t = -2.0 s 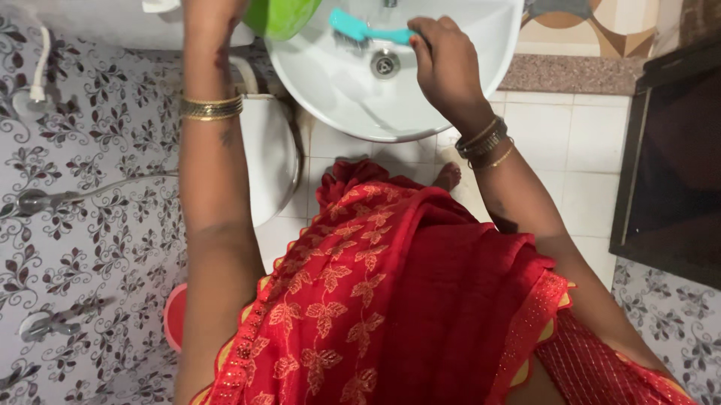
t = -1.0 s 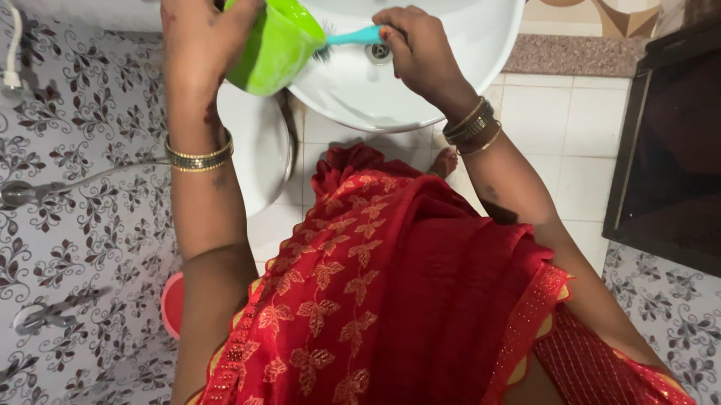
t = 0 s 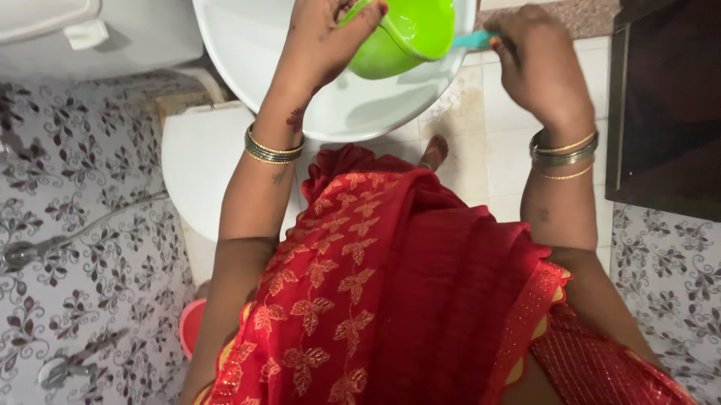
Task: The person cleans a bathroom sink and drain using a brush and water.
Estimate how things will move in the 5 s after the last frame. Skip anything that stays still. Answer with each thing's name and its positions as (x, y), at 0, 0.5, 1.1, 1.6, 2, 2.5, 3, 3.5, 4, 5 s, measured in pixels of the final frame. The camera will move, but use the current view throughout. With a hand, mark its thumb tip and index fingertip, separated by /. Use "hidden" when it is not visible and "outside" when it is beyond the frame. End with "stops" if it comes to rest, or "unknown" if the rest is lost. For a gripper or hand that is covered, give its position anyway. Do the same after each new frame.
green plastic mug: (406, 34) outside outside outside outside stops
turquoise scrub brush: (467, 42) (438, 54) (431, 54) (429, 53) (421, 55) (366, 108) (423, 66) (417, 68) (405, 76) (355, 73)
left hand: (379, 7)/(375, 5) outside outside outside outside (417, 127)/(411, 87) (441, 177)/(450, 124) (441, 177)/(450, 126) (432, 176)/(430, 119) (420, 172)/(412, 119)
right hand: (498, 45)/(491, 33) (479, 57)/(472, 45) (471, 57)/(467, 46) (465, 58)/(463, 44) (452, 59)/(454, 47) (411, 115)/(414, 97) (436, 89)/(452, 80) (435, 97)/(437, 78) (415, 103)/(421, 92) (369, 99)/(376, 93)

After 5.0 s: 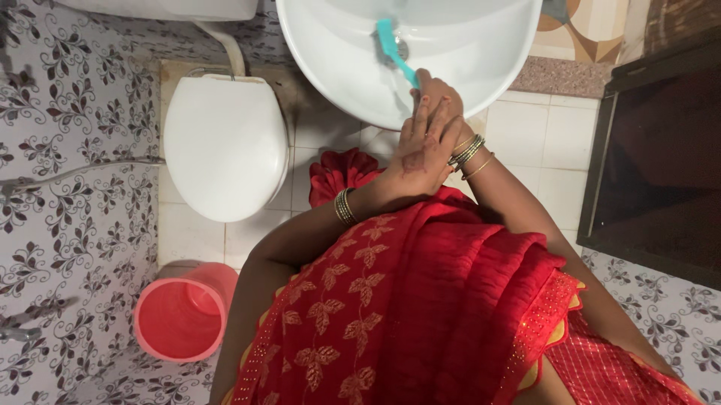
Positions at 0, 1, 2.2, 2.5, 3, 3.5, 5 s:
turquoise scrub brush: (402, 64) (410, 76) (447, 96) (410, 108) (412, 104) (402, 105) (358, 71)
left hand: (451, 168)/(457, 115) (448, 173)/(471, 121) (458, 176)/(492, 130) (457, 170)/(479, 110) (458, 172)/(476, 115) (454, 172)/(475, 115) (440, 163)/(452, 113)
right hand: (411, 91)/(417, 88) (424, 107)/(437, 95) (446, 115)/(457, 116) (443, 120)/(451, 116) (441, 117)/(445, 108) (431, 120)/(436, 108) (385, 84)/(391, 84)

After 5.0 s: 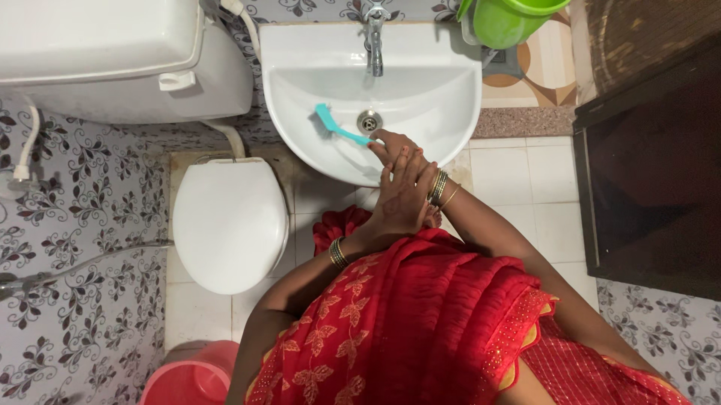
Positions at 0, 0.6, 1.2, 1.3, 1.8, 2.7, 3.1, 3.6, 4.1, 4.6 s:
turquoise scrub brush: (347, 135) (424, 119) (457, 80) (433, 74) (426, 83) (435, 94) (440, 92) (447, 124) (395, 85) (346, 80)
left hand: (429, 207)/(433, 162) (468, 216)/(497, 204) (460, 214)/(488, 175) (457, 213)/(482, 169) (450, 218)/(483, 179) (445, 225)/(480, 196) (445, 220)/(468, 173) (448, 224)/(479, 183) (447, 215)/(470, 170) (444, 209)/(461, 163)
right hand: (371, 144)/(377, 143) (444, 145)/(450, 136) (453, 112)/(466, 95) (439, 110)/(450, 92) (436, 122)/(446, 102) (442, 140)/(453, 119) (442, 138)/(452, 116) (479, 147)/(468, 127) (439, 99)/(420, 85) (390, 86)/(370, 79)

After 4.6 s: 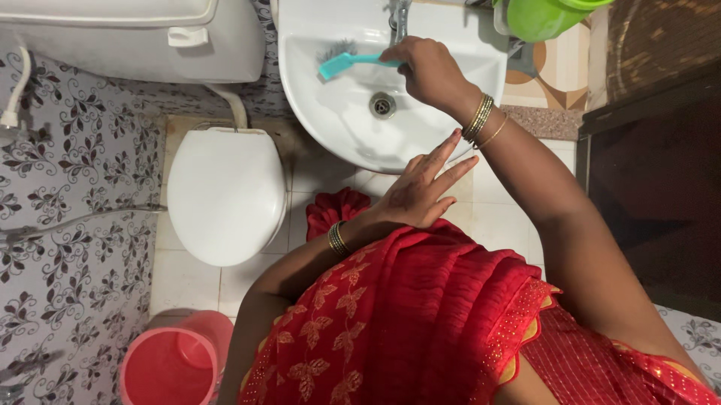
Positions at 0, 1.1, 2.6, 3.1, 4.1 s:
turquoise scrub brush: (363, 60) (352, 21) (326, 30) (324, 29) (320, 32)
left hand: (450, 204)/(475, 158) (439, 193)/(449, 155) (437, 190)/(445, 153) stops
right hand: (407, 72)/(388, 61) (371, 44)/(371, 29) (359, 58)/(350, 35) stops

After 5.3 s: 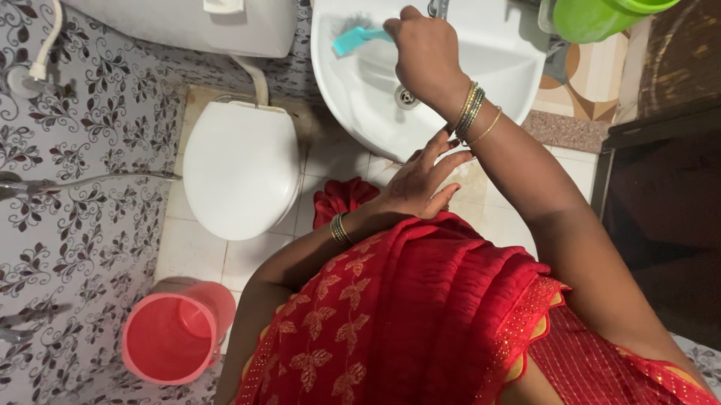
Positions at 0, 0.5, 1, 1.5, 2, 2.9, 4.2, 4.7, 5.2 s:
turquoise scrub brush: (370, 35) (364, 36) (430, 70) (418, 60) (465, 68) (462, 127) (386, 101) (425, 111) (402, 137)
left hand: (453, 189)/(468, 153) (455, 189)/(466, 160) (454, 199)/(473, 169) (460, 194)/(479, 145) (465, 188)/(478, 136) (459, 160)/(460, 104) (447, 191)/(454, 135) (457, 203)/(478, 149) (467, 209)/(494, 181)
right hand: (405, 44)/(388, 29) (399, 54)/(389, 34) (454, 83)/(446, 72) (452, 72)/(443, 56) (504, 80)/(498, 65) (479, 123)/(485, 125) (403, 123)/(411, 128) (437, 134)/(448, 139) (433, 164)/(436, 150)

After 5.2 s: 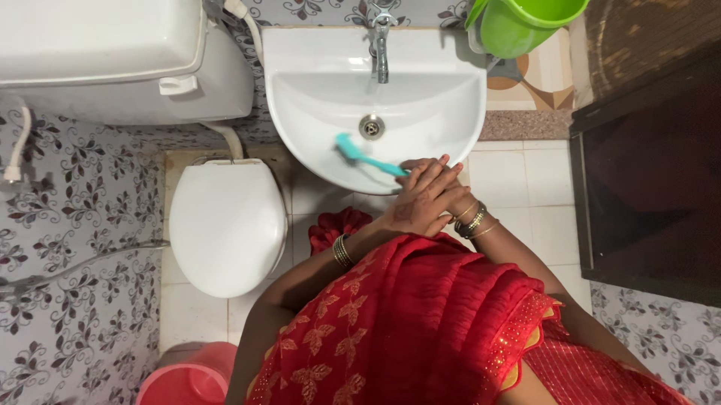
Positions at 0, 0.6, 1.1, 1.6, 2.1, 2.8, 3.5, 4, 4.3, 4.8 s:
turquoise scrub brush: (373, 162) (394, 164) (413, 153) (426, 145) (427, 145) (410, 152) (367, 155) (383, 140) (380, 141) (366, 148)
left hand: (448, 219)/(466, 189) (446, 225)/(475, 202) (446, 217)/(479, 194) (447, 222)/(483, 195) (443, 226)/(481, 194) (438, 226)/(474, 191) (435, 218)/(454, 180) (435, 210)/(447, 169) (431, 213)/(449, 172) (440, 215)/(451, 172)
right hand: (407, 183)/(408, 168) (428, 180)/(430, 176) (428, 177)/(441, 179) (435, 170)/(448, 175) (435, 171)/(448, 178) (425, 177)/(436, 180) (396, 174)/(405, 173) (393, 160)/(409, 167) (395, 153)/(408, 161) (391, 155)/(400, 162)

